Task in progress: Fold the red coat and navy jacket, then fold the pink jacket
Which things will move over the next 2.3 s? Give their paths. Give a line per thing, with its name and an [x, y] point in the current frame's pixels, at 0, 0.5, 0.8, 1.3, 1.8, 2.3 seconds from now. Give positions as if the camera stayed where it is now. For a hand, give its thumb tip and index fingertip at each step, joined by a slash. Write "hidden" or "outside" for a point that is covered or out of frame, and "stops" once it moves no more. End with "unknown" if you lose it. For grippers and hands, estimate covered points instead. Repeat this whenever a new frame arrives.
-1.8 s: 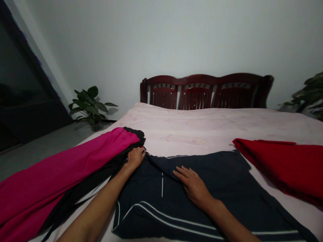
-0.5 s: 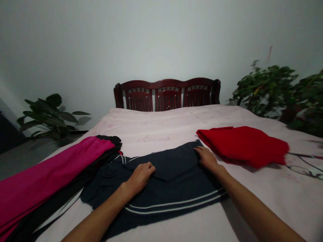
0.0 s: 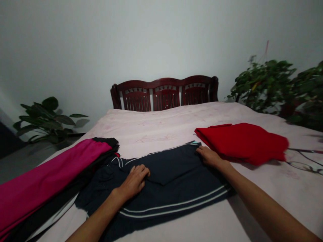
left hand: [139, 182]/[149, 179] [140, 201]/[146, 189] [128, 211]/[133, 194] [115, 209]/[118, 196] [98, 201]/[89, 192] [95, 201]/[101, 182]
right hand: [203, 156]/[196, 155] [185, 174]/[181, 164] [189, 176]/[187, 164] [190, 173]/[191, 162] stops

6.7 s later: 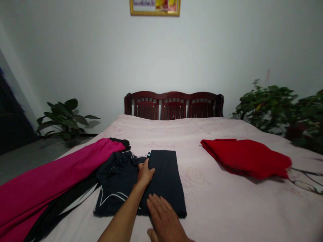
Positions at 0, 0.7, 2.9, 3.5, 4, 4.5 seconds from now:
left hand: [152, 168]/[149, 158] [152, 175]/[154, 168] unknown
right hand: [148, 234]/[146, 202] [165, 171]/[164, 162] [148, 177]/[151, 167] [162, 174]/[156, 166] [160, 162]/[164, 154] [161, 175]/[158, 172]

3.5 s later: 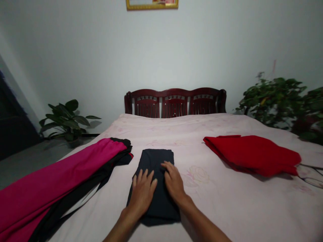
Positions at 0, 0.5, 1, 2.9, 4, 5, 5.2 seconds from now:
navy jacket with white stripes: [156, 183] [154, 182] [154, 181] [249, 145] stops
left hand: [156, 181]/[155, 172] [163, 219]/[168, 192] [157, 210]/[166, 191] [140, 191]/[143, 183] [142, 192]/[147, 185] stops
right hand: [164, 174]/[158, 166] [163, 161]/[167, 153] [164, 175]/[160, 172] [241, 150]/[247, 150] [228, 153]/[228, 152] [199, 175]/[195, 171] [199, 174]/[195, 171]

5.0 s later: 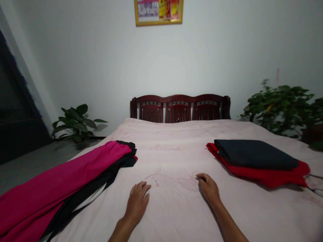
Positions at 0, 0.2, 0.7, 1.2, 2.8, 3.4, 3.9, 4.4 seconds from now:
pink jacket with black sleeves: [63, 183] [63, 183] [63, 183] [63, 183] [134, 188] [147, 193] [159, 193] [160, 189]
left hand: [145, 194]/[151, 187] [145, 195]/[151, 187] [145, 195]/[151, 187] [145, 196]/[151, 188] [159, 198]/[163, 193] unknown
right hand: [201, 179]/[197, 176] [201, 178]/[197, 176] [201, 179]/[197, 176] [201, 179]/[197, 176] [204, 176]/[202, 173] [168, 174]/[166, 160] [195, 172]/[192, 173] [166, 161]/[167, 157]

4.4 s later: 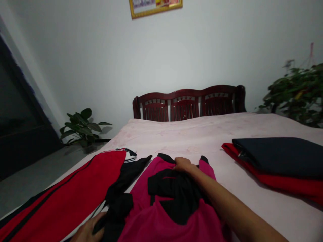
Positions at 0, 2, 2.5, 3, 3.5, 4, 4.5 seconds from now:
pink jacket with black sleeves: [169, 208] [170, 190] [179, 192] [178, 186] [184, 186] [185, 187] [182, 184]
right hand: [174, 169]/[175, 162] [213, 163]/[218, 164] [226, 169]/[227, 169] [195, 154]/[192, 152] [197, 147]/[195, 146] [161, 153]/[160, 153] [235, 159]/[241, 147]

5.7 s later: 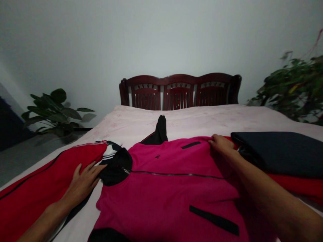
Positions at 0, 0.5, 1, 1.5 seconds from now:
pink jacket with black sleeves: [172, 188] [174, 196] [176, 196] [175, 204]
left hand: [96, 177]/[105, 167] [115, 172]/[116, 164] [98, 173]/[100, 168] [131, 182]/[134, 169]
right hand: [209, 140]/[211, 140] [257, 180]/[253, 183] [261, 184]/[257, 184] [222, 186]/[217, 170]

